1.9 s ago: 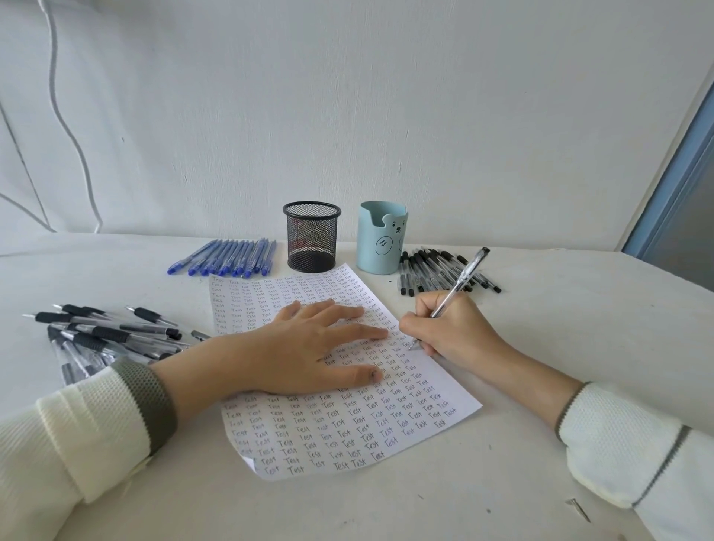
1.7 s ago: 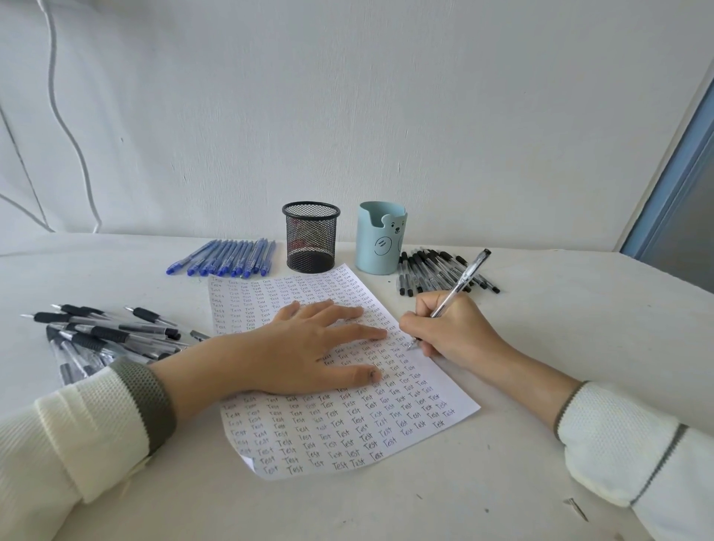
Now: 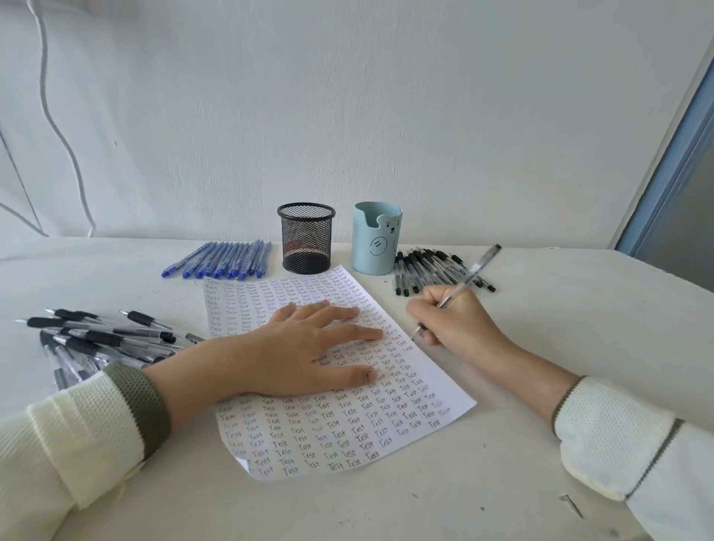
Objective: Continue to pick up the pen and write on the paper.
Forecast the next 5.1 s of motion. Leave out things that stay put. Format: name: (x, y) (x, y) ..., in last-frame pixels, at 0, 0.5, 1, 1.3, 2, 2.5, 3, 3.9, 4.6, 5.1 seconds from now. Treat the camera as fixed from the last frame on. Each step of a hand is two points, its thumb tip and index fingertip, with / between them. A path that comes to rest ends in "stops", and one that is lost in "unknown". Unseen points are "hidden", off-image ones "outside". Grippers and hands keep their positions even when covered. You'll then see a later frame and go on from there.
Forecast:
black-grip clear pen: (457, 289) (451, 279) (468, 246) (452, 254) hidden hidden hidden hidden hidden hidden
black-grip clear pen: hidden hidden hidden hidden hidden (176, 327) (186, 301) (364, 296) (463, 268) (414, 285)
left hand: (372, 376)/(386, 330) (374, 377)/(385, 328) (373, 376)/(385, 328) (372, 377)/(386, 328) (308, 301)/(317, 286) (188, 330)/(191, 328) (186, 308)/(188, 309) (356, 350)/(345, 292) (358, 349)/(353, 317) (358, 350)/(353, 318)
right hand: (411, 308)/(429, 320) (446, 253)/(424, 264) (460, 239)/(462, 241) (447, 261)/(438, 250) (361, 335)/(350, 312) (364, 331)/(350, 313) (363, 330)/(349, 312) (388, 298)/(387, 291) (454, 200)/(413, 228) (379, 285)/(360, 296)

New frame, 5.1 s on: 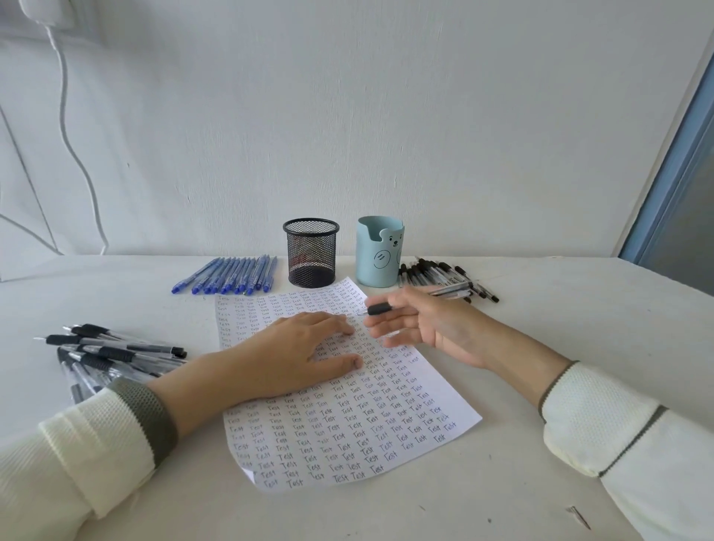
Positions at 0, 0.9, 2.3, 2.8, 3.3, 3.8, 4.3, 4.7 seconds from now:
black-grip clear pen: (417, 298) (458, 304) (456, 304) (455, 303) (455, 293) (454, 297) (472, 264) (444, 274)
left hand: (363, 362)/(358, 330) (370, 383)/(371, 333) stops
right hand: (383, 298)/(364, 309) (413, 333)/(441, 343) (411, 339)/(441, 346) (412, 340)/(442, 344) (420, 285)/(428, 310) (443, 272)/(425, 278) (462, 271)/(461, 265) (442, 276)/(431, 266)

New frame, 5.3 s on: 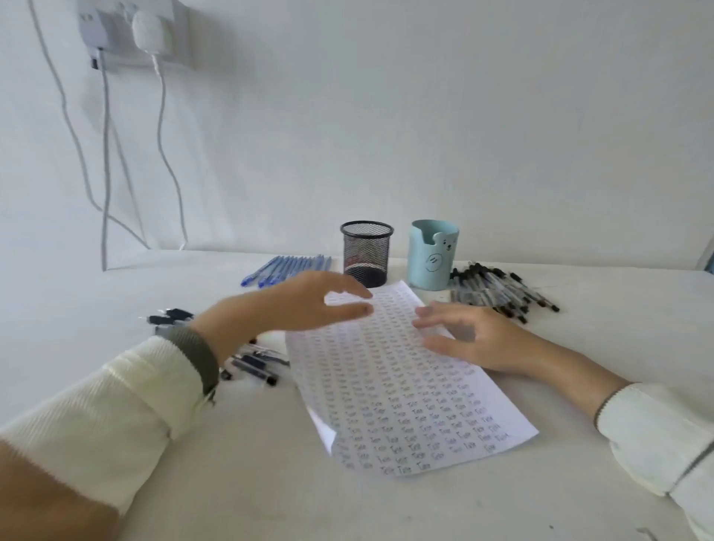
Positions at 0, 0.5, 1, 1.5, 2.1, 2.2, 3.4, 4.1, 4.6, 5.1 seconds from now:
black-grip clear pen: hidden (290, 376) (290, 376) (279, 375) (276, 309) (300, 271) (528, 279) (505, 288) (532, 320) (530, 319)
pile of black pens: (226, 351) (226, 351) (211, 326) (214, 324) (225, 317) stops
left hand: (372, 311)/(376, 300) (249, 410)/(280, 340) (279, 325)/(284, 311) (283, 337)/(296, 341) (274, 295)/(289, 300) (291, 264)/(307, 264) (397, 334)/(383, 304) (398, 336)/(419, 316) (426, 358)/(451, 344) (430, 365)/(452, 347)
right hand: (426, 343)/(411, 324) (433, 339)/(418, 330) (438, 339)/(425, 330) (440, 332)/(430, 328) (440, 333)/(430, 327) (440, 335)/(428, 327) (534, 224)/(505, 239) (496, 258)/(451, 279) (468, 336)/(505, 355) (474, 342)/(506, 357)

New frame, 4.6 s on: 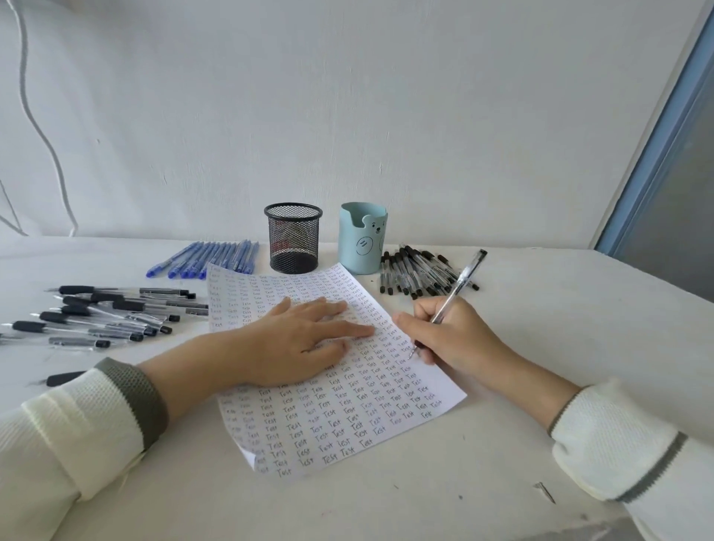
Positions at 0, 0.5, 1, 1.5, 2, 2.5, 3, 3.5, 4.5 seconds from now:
black-grip clear pen: (451, 299) (449, 298) (452, 296) (451, 296) (452, 296) (425, 285) (418, 257) (455, 237) (433, 268)
left hand: (353, 343)/(378, 327) (356, 350)/(379, 330) (356, 350)/(378, 328) (355, 351)/(378, 328) (355, 351)/(377, 328) (355, 349)/(380, 327) (337, 320)/(346, 298) stops
right hand: (394, 319)/(428, 334) (401, 324)/(429, 337) (406, 324)/(431, 335) (410, 325)/(438, 334) (411, 323)/(440, 332) (400, 263)/(398, 281) (412, 238)/(408, 237) (447, 240)/(446, 229) (414, 270)/(409, 255)

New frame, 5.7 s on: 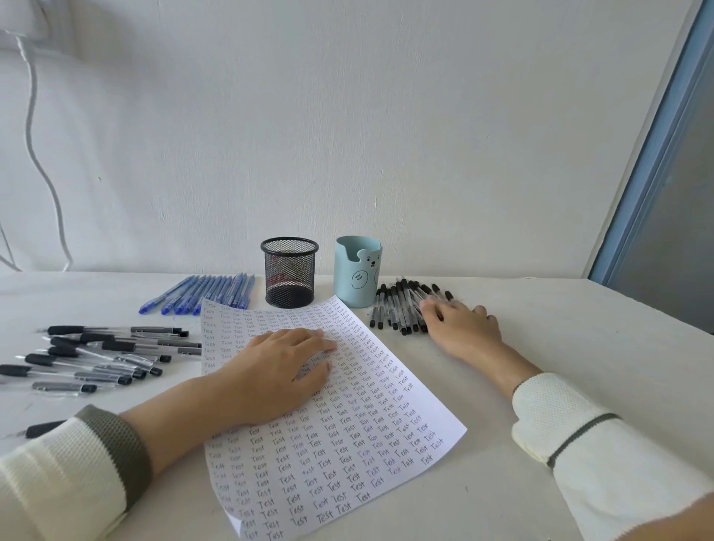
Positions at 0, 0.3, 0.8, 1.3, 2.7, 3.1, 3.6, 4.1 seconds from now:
black-grip clear pen: hidden hidden (163, 318) (173, 277) (422, 292) (429, 342) (458, 340) (453, 340)
left hand: (332, 362)/(343, 336) (333, 361)/(343, 336) (201, 315)/(199, 315) (201, 285)/(201, 285) (338, 389)/(343, 359) (339, 398)/(348, 363) (344, 397)/(359, 369) (341, 394)/(362, 370)
right hand: (426, 304)/(425, 297) (385, 299)/(371, 295) (352, 361)/(340, 352) (353, 354)/(338, 354) (400, 256)/(404, 266) (412, 314)/(372, 338) (405, 365)/(439, 384) (402, 372)/(434, 383)

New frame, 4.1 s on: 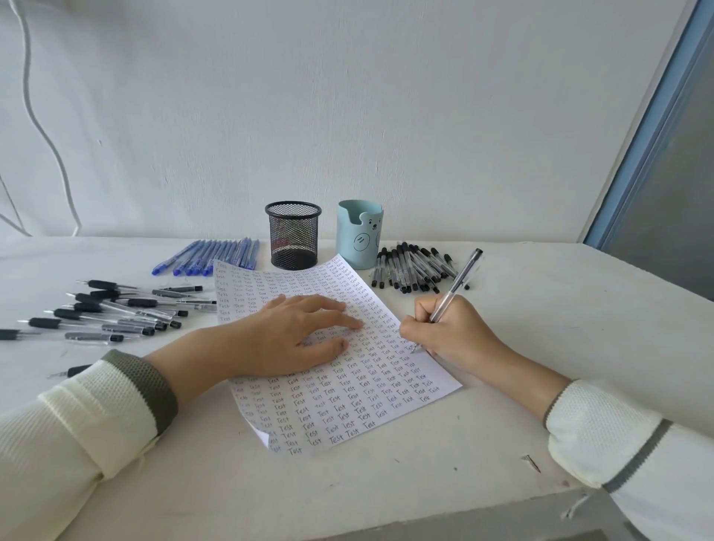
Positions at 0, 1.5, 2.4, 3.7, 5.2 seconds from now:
black-grip clear pen: (451, 294) (459, 291) (428, 240) hidden hidden
left hand: (348, 342)/(365, 323) (348, 342)/(365, 324) (346, 342)/(366, 321) (300, 282)/(315, 264) (331, 347)/(300, 270)
right hand: (402, 325)/(432, 332) (415, 316)/(436, 331) (426, 217)/(412, 220) (352, 304)/(343, 295) (367, 303)/(320, 300)

